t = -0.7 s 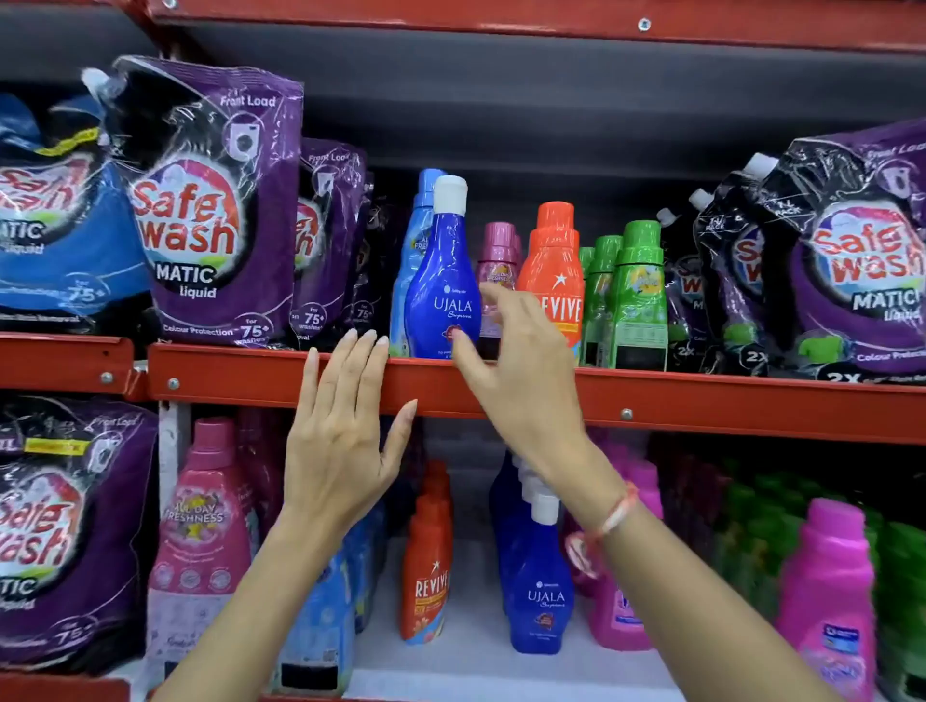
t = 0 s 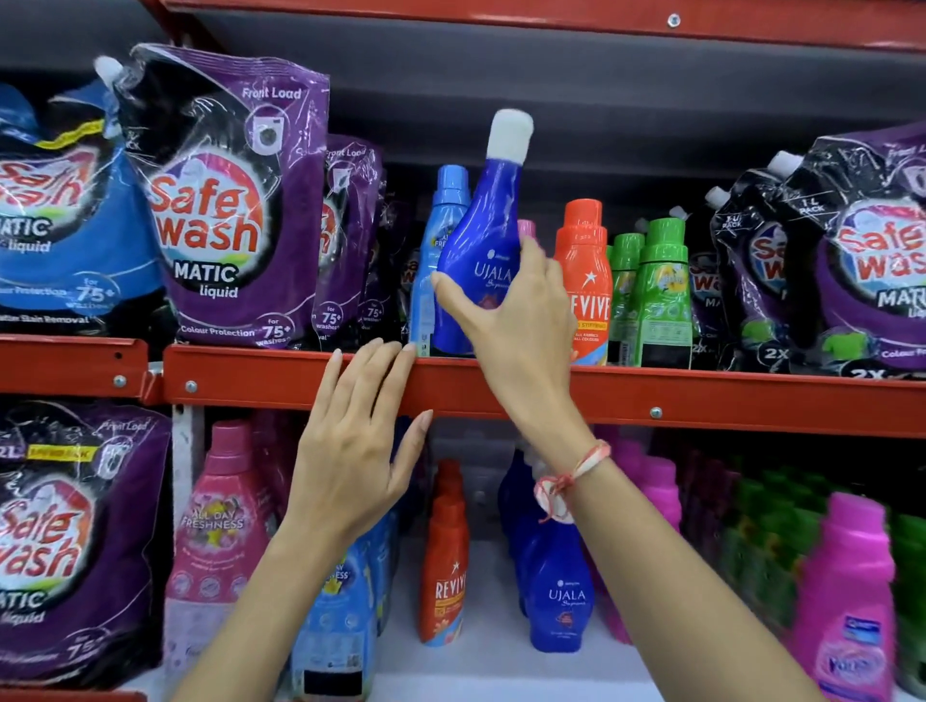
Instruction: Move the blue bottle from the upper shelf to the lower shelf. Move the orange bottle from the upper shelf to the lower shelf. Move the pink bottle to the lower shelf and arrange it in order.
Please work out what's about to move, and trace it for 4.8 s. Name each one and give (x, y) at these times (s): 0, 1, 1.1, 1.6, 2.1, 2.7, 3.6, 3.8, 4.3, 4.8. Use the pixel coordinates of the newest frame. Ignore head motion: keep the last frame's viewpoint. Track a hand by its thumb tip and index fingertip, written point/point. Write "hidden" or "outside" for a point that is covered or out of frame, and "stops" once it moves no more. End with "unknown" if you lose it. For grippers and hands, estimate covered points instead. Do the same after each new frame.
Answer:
dark blue Ujala bottle with white cap: (482, 249) (571, 577) (573, 596) (582, 613) (587, 621) stops
orange Revive bottle: (582, 287) (582, 287) (582, 287) (582, 287) (582, 287) (582, 281) (524, 527) (490, 582) (478, 611) (476, 617)
left hand: (421, 403)/(403, 343) (448, 668)/(432, 605) (445, 679)/(427, 622) outside/(425, 673) (450, 701)/(425, 697) (449, 695)/(426, 700) outside/(425, 693) outside/(424, 691) outside/(426, 700) (448, 700)/(425, 699)
right hand: (436, 270)/(523, 228) (536, 624)/(596, 554) (542, 645)/(598, 577) (551, 667)/(606, 597) (628, 394)/(657, 363) (545, 319)/(604, 310) (479, 567)/(530, 519) (453, 620)/(505, 577) (444, 651)/(497, 612) (629, 623)/(636, 623)

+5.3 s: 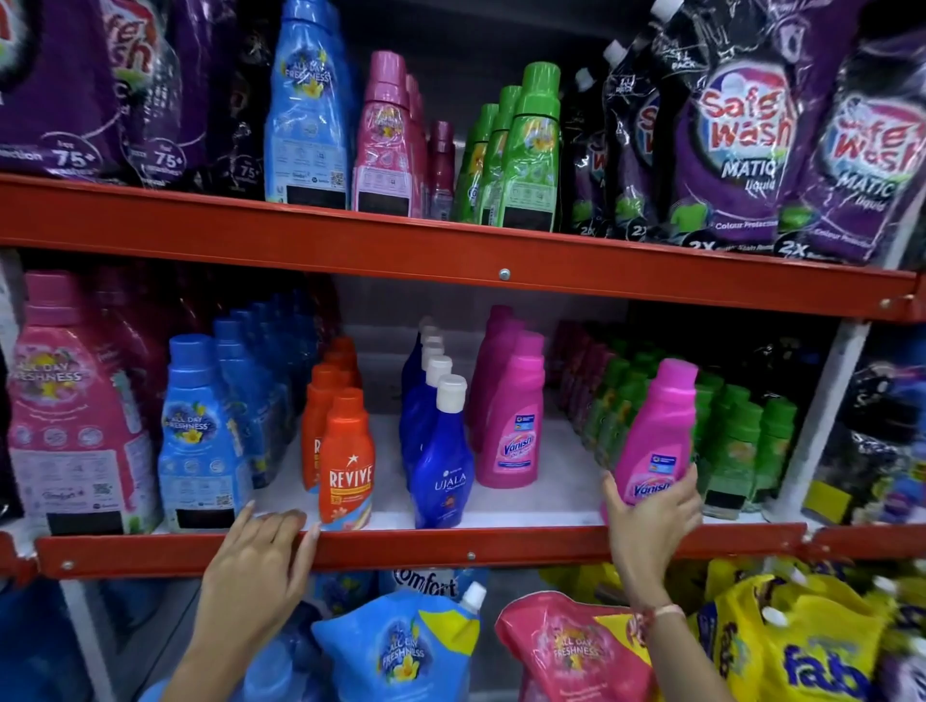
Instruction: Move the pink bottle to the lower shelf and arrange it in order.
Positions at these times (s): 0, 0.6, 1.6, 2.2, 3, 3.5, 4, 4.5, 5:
orange Revive bottle: (346, 463) (346, 463) (346, 460) (315, 461) stops
pink Vanish bottle: (655, 446) (556, 443) (527, 439) (527, 439) (527, 439) (527, 439) (527, 439) (529, 438) (536, 441)
left hand: (315, 526)/(299, 530) (311, 527)/(300, 532) (314, 503)/(319, 474) (277, 470)/(308, 468) (391, 482)/(404, 466) (397, 448)/(427, 448) (391, 456)/(408, 445) (522, 464)/(524, 484) (511, 439)/(513, 484)
right hand: (603, 479)/(686, 474) (520, 470)/(579, 444) (353, 456)/(380, 448) (356, 436)/(323, 480) (462, 455)/(472, 442) (478, 441)/(453, 457) (503, 441)/(473, 461) (576, 439)/(533, 454) (585, 440)/(550, 458)

